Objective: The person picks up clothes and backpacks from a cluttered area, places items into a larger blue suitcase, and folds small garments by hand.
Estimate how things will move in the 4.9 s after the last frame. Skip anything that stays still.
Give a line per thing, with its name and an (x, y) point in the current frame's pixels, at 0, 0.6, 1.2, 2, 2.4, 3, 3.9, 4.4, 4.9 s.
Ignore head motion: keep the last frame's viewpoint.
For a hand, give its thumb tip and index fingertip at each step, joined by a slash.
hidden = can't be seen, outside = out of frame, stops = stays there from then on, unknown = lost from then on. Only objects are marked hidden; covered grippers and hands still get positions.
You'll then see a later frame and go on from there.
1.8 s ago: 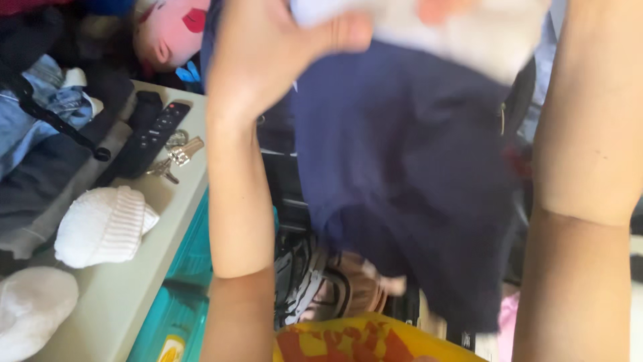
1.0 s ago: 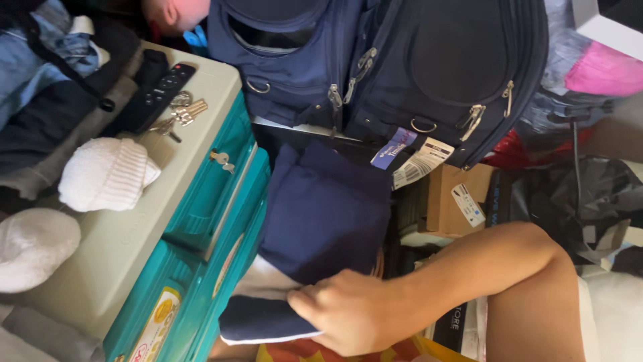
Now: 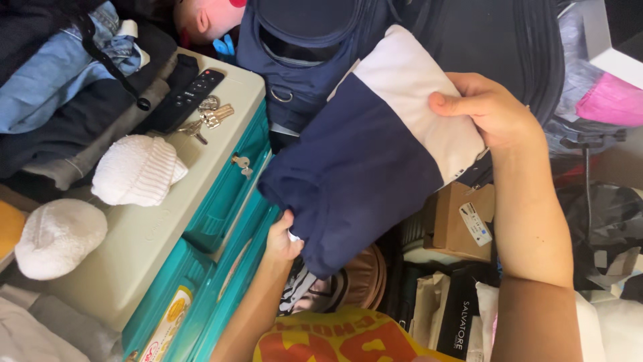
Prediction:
navy and white striped shirt: (372, 156) (308, 199) (321, 199) (349, 210) (378, 215) (446, 241) (407, 273) (384, 242) (430, 104)
left hand: (291, 211)/(308, 195) (288, 187)/(312, 182) (299, 195)/(330, 194) (339, 230)/(346, 211) (304, 206)/(318, 188) (367, 213)/(361, 187) (388, 254)/(394, 252) (356, 224)/(368, 208) (332, 89)/(329, 69)
right hand: (437, 100)/(416, 89) (332, 259)/(312, 174) (327, 246)/(332, 190) (352, 235)/(374, 195) (473, 227)/(457, 213) (531, 255)/(515, 230) (465, 231)/(402, 230) (426, 221)/(382, 210) (460, 123)/(479, 70)

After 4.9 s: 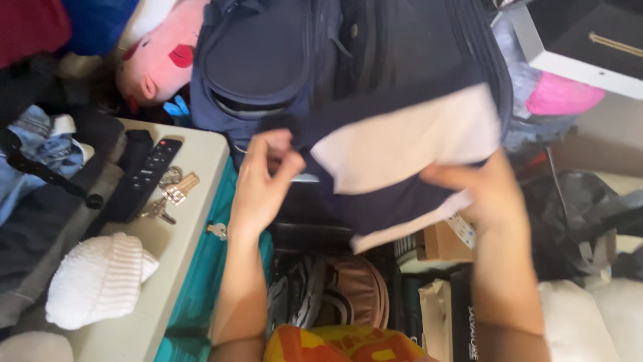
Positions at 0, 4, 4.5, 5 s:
navy and white striped shirt: (402, 161) (307, 17) hidden hidden
blue and gray plastic bag: hidden (326, 74) (320, 72) (448, 36)
left hand: (303, 162)/(296, 140) (337, 108)/(307, 92) (302, 75)/(285, 58) (394, 26)/(371, 3)
right hand: (435, 178)/(443, 123) outside unknown

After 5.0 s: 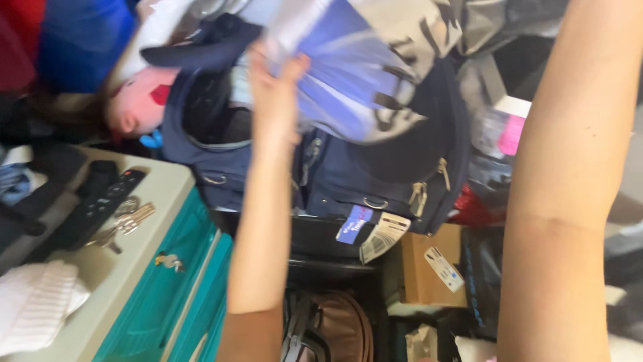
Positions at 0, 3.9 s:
blue and gray plastic bag: (362, 70) (352, 151)
blue suitcase with zippered flap: (231, 116) (313, 149)
left hand: (305, 63)/(284, 43) (283, 177)/(279, 151)

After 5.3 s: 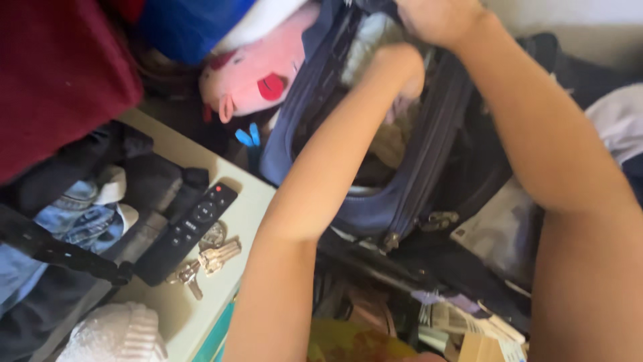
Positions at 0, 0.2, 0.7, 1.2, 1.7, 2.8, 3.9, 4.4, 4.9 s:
blue suitcase with zippered flap: hidden (387, 136) (389, 85) (404, 110) (388, 120) (378, 110) hidden hidden (373, 220)
printed cloth diaper: hidden hidden hidden (446, 58) (418, 70) (360, 83) (415, 131) (414, 68) outside
left hand: (418, 78)/(415, 77) (437, 93)/(433, 90) (447, 121)/(439, 111) (471, 42)/(468, 26) (432, 57)/(429, 52) (369, 66)/(368, 73) (449, 109)/(441, 106) (429, 19)/(416, 11) (483, 40)/(465, 33)

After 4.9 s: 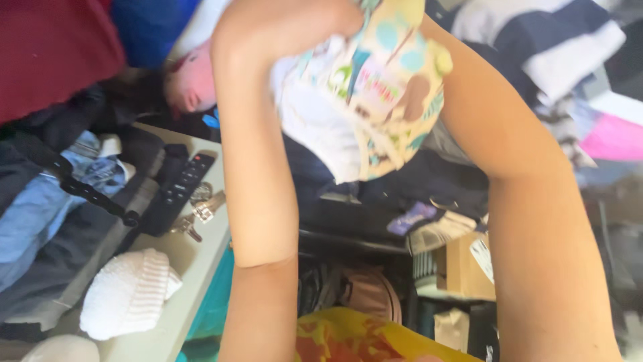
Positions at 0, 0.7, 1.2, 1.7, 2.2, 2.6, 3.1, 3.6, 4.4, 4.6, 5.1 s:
blue suitcase with zippered flap: (316, 176) (334, 256) stops
printed cloth diaper: (362, 96) outside (328, 351) (334, 344) (372, 325) (379, 343) (366, 352) (347, 316) (350, 333) (350, 338) (352, 352)
printed cloth diaper: hidden hidden hidden hidden hidden hidden hidden (436, 340) outside outside hidden
left hand: (342, 43)/(337, 43) (299, 226)/(334, 224) (315, 318)/(314, 293) (291, 313)/(299, 307) (280, 310)/(279, 312) (300, 321)/(307, 311) (336, 318)/(341, 306) (327, 314)/(339, 309) (330, 314)/(350, 310) (321, 316)/(344, 314) (327, 316)/(348, 326)
right hand: (332, 33)/(326, 18) (358, 308)/(354, 248) (369, 304)/(358, 282) (388, 299)/(373, 284) (458, 293)/(451, 273) (460, 307)/(454, 289) (397, 332)/(387, 308) (451, 337)/(445, 313) (362, 358)/(370, 329) outside/(347, 337) (382, 334)/(381, 312)

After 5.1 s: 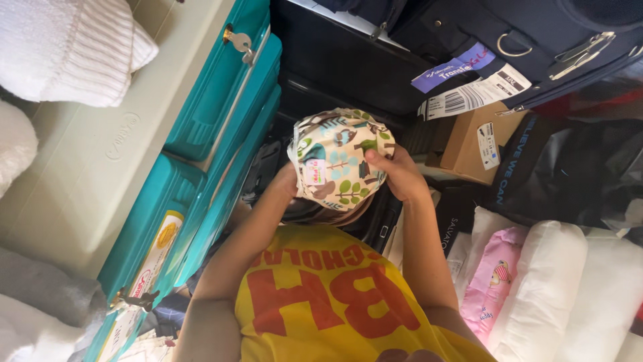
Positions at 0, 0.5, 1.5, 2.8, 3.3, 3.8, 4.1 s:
printed cloth diaper: (340, 159) (379, 169) (321, 152) (361, 140) (368, 133) stops
left hand: (308, 147)/(328, 160) (319, 148)/(313, 121) (276, 123)/(312, 116) (288, 131)/(306, 131) (297, 151)/(301, 111) (292, 158)/(292, 109) (280, 137)/(276, 102)
right hand: (371, 151)/(371, 138) (405, 167)/(405, 148) (331, 184)/(322, 166) (441, 141)/(431, 118) (448, 138)/(450, 114) (440, 133)/(443, 110) (429, 137)/(440, 105)

